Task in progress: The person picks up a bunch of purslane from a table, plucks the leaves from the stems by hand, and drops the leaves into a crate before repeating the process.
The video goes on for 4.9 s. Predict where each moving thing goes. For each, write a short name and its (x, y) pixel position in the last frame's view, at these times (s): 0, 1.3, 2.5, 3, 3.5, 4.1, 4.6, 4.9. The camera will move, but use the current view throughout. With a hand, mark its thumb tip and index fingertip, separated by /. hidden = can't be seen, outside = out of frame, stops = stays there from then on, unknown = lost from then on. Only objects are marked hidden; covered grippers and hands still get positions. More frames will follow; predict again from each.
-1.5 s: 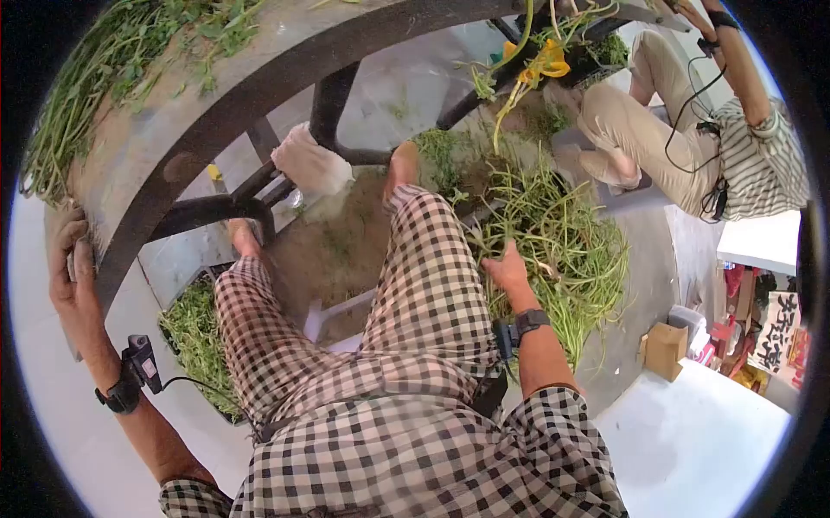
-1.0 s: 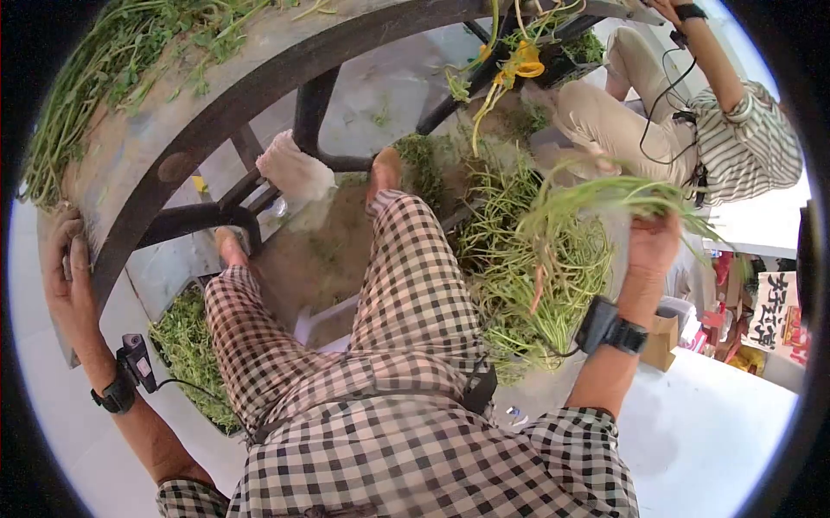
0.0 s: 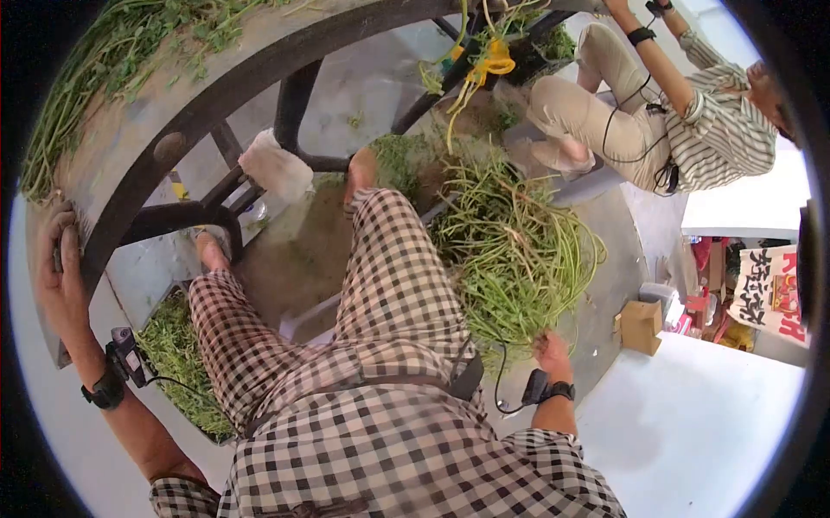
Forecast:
bunch of stripped purslane stems: (521, 308) (533, 265) hidden hidden hidden hidden hidden hidden
left hand: (66, 234)/(66, 217) (64, 229)/(66, 208) (102, 172)/(97, 175) (106, 185)/(94, 180) (111, 182)/(96, 175) (105, 188)/(91, 179) (104, 188)/(89, 180) (98, 191)/(85, 186)
right hand: (552, 326)/(541, 334) (548, 288)/(537, 292) (441, 250)/(442, 242) (279, 153)/(292, 149) (306, 190)/(307, 177) (274, 156)/(275, 147) (245, 40)/(247, 11) (260, 3)/outside

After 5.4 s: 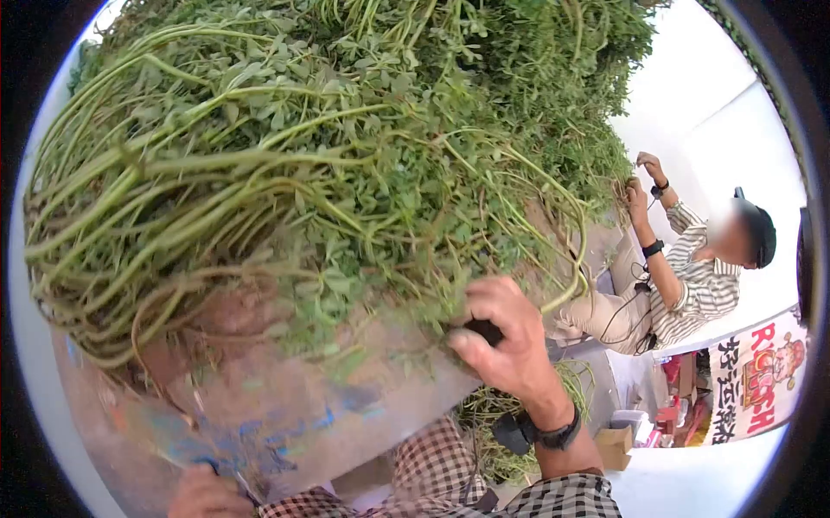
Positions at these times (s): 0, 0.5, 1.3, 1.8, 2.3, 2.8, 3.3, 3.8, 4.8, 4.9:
branched purslane stalk: (545, 220) (545, 220) (545, 220) (545, 220) (545, 220) (536, 225) (594, 141) (626, 87) (193, 331) (197, 334)
left hand: outside/(246, 516) (162, 509)/(149, 476) (165, 503)/(138, 473) outside/(128, 478) unknown
right hand: (454, 336)/(460, 315) (476, 315)/(480, 298) (477, 313)/(479, 299) (491, 335)/(492, 309) (619, 298)/(613, 270) (588, 281)/(597, 243) (751, 131)/(743, 132) unknown

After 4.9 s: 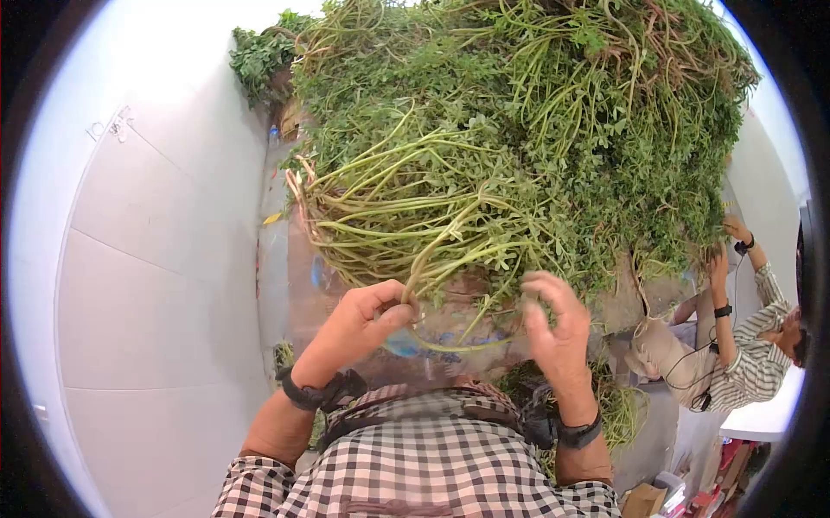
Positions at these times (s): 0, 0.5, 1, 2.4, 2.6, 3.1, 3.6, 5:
branched purslane stalk: (444, 278) (453, 294) (459, 296) (471, 303) (465, 302) stops
handful of purslane leaves: hidden hidden hidden (592, 269) (593, 269) (595, 268) (598, 267) (593, 293)
left hand: (406, 315)/(413, 309) (440, 328)/(441, 313) (445, 309)/(456, 306) (447, 317)/(456, 319) (450, 324)/(457, 316) (443, 317)/(450, 316) (434, 322)/(442, 316) (426, 323)/(431, 303)
right hand: (527, 307)/(529, 287) (483, 306)/(480, 286) (505, 316)/(499, 284) (583, 270)/(576, 261) (505, 299)/(500, 277) (497, 302)/(497, 283) (607, 236)/(595, 232) (594, 278)/(588, 269)

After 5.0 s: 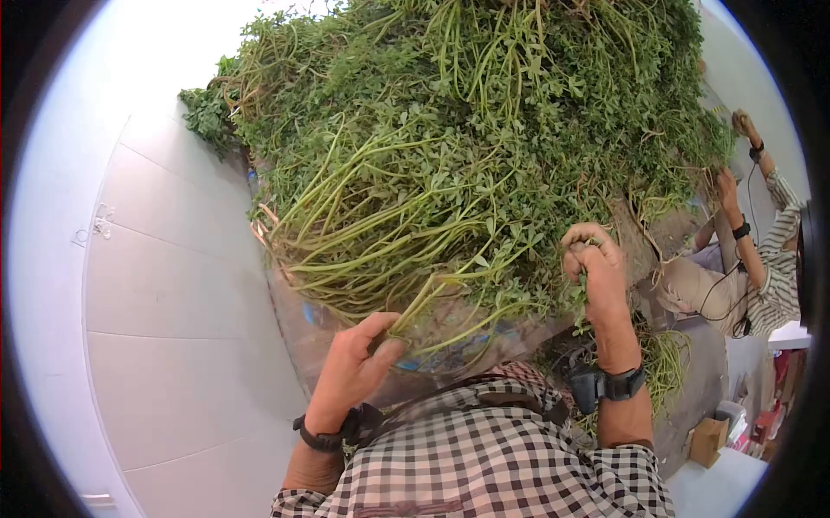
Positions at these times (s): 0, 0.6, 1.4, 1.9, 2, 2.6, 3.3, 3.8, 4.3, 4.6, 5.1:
branched purslane stalk: (438, 311) (452, 331) (447, 339) (444, 335) (443, 336) (433, 312) (442, 329) (444, 318) (451, 321) (447, 322) (418, 318)
handful of purslane leaves: (580, 265) (478, 341) (480, 355) (557, 292) (541, 309) (483, 311) (483, 312) (575, 231) (519, 284) (516, 284) (587, 262)
left hand: (399, 347)/(401, 325) (436, 349)/(431, 337) (429, 358)/(426, 355) (383, 343)/(391, 319) (396, 348)/(404, 320) (406, 333)/(412, 321) (420, 350)/(421, 338) (401, 344)/(403, 335) (402, 357)/(403, 341) (401, 353)/(405, 336) (385, 341)/(388, 312)
right hand: (577, 248)/(567, 241) (467, 348)/(453, 327) (473, 359)/(462, 347) (547, 265)/(544, 272) (526, 276)/(523, 282) (468, 315)/(459, 296) (477, 315)/(467, 302) (551, 233)/(549, 218) (517, 285)/(495, 263) (517, 286)/(502, 265) (609, 216)/(594, 215)

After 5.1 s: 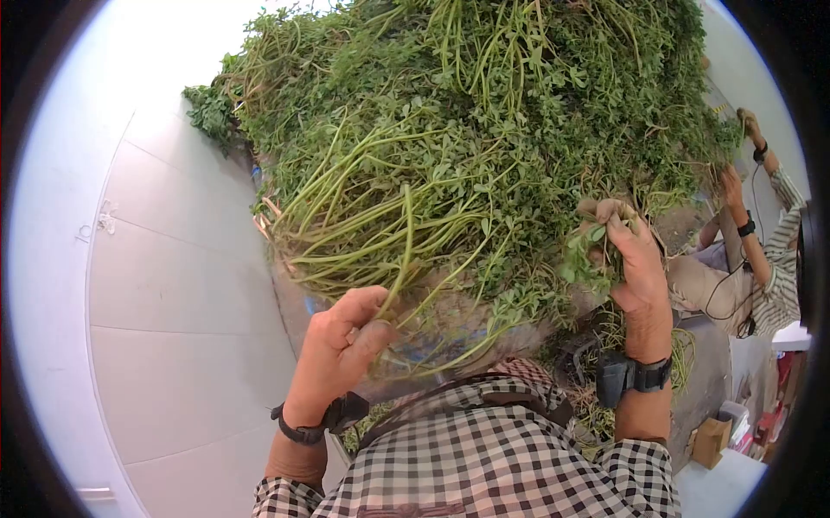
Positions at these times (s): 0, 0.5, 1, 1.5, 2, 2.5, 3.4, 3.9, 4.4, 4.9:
branched purslane stalk: (418, 308) (445, 315) (453, 335) (469, 338) (431, 315) (434, 326) (430, 318) (436, 318) (405, 305) (427, 306)
handful of purslane leaves: (590, 253) (559, 309) (543, 336) (536, 343) (520, 364) (487, 325) (537, 281) (492, 319) (514, 327) (483, 324)
left hand: (384, 331)/(387, 302) (399, 328)/(406, 279) (446, 364)/(459, 329) (459, 369)/(472, 330) (427, 333)/(417, 327) (438, 341)/(428, 335) (422, 328)/(420, 318) (425, 329)/(425, 321) (407, 315)/(414, 313) (439, 319)/(451, 305)
right hand: (612, 206)/(597, 205) (542, 310)/(539, 305) (526, 310)/(509, 309) (526, 306)/(513, 303) (485, 367)/(474, 355) (480, 323)/(472, 300) (542, 234)/(532, 231) (479, 323)/(468, 305) (492, 292)/(490, 285) (461, 311)/(462, 297)

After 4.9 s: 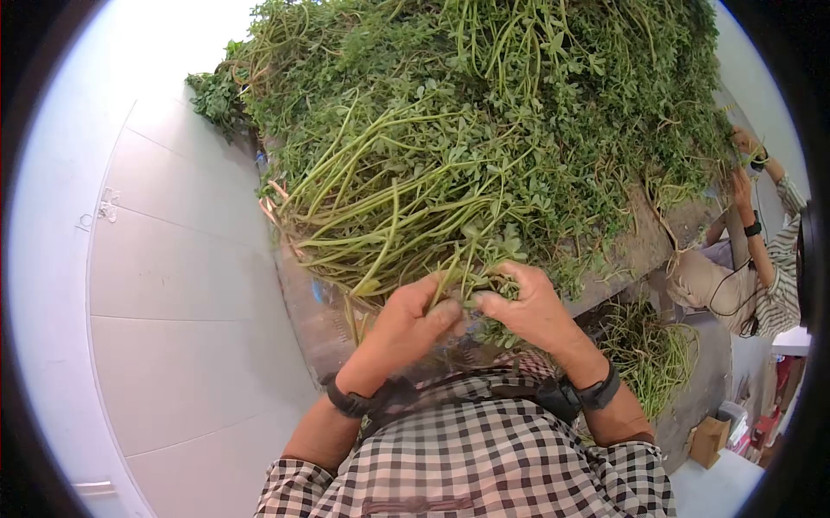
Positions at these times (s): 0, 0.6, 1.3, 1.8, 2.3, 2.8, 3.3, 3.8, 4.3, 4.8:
branched purslane stalk: (444, 291) (445, 302) (433, 294) (439, 292) (431, 283) (442, 267) (421, 269) (434, 293) (428, 283) (434, 292)
handful of purslane leaves: (501, 311) (497, 315) (544, 285) (485, 314) (497, 296) (483, 300) (559, 285) (525, 289) (551, 290) (514, 295)
left hand: (457, 304)/(468, 291) (460, 313)/(449, 314) (449, 305)/(442, 304) (455, 305)/(446, 302) (450, 300)/(447, 289) (449, 284)/(448, 265) (431, 281)/(434, 273) (446, 307)/(450, 292) (441, 298)/(443, 286) (440, 306)/(445, 295)
right hand: (480, 297)/(479, 282) (486, 316)/(480, 297) (520, 273)/(522, 255) (479, 310)/(474, 290) (505, 249)/(493, 244) (466, 260)/(461, 259) (537, 255)/(537, 248) (509, 294)/(502, 282) (538, 265)/(528, 248) (507, 269)/(503, 256)

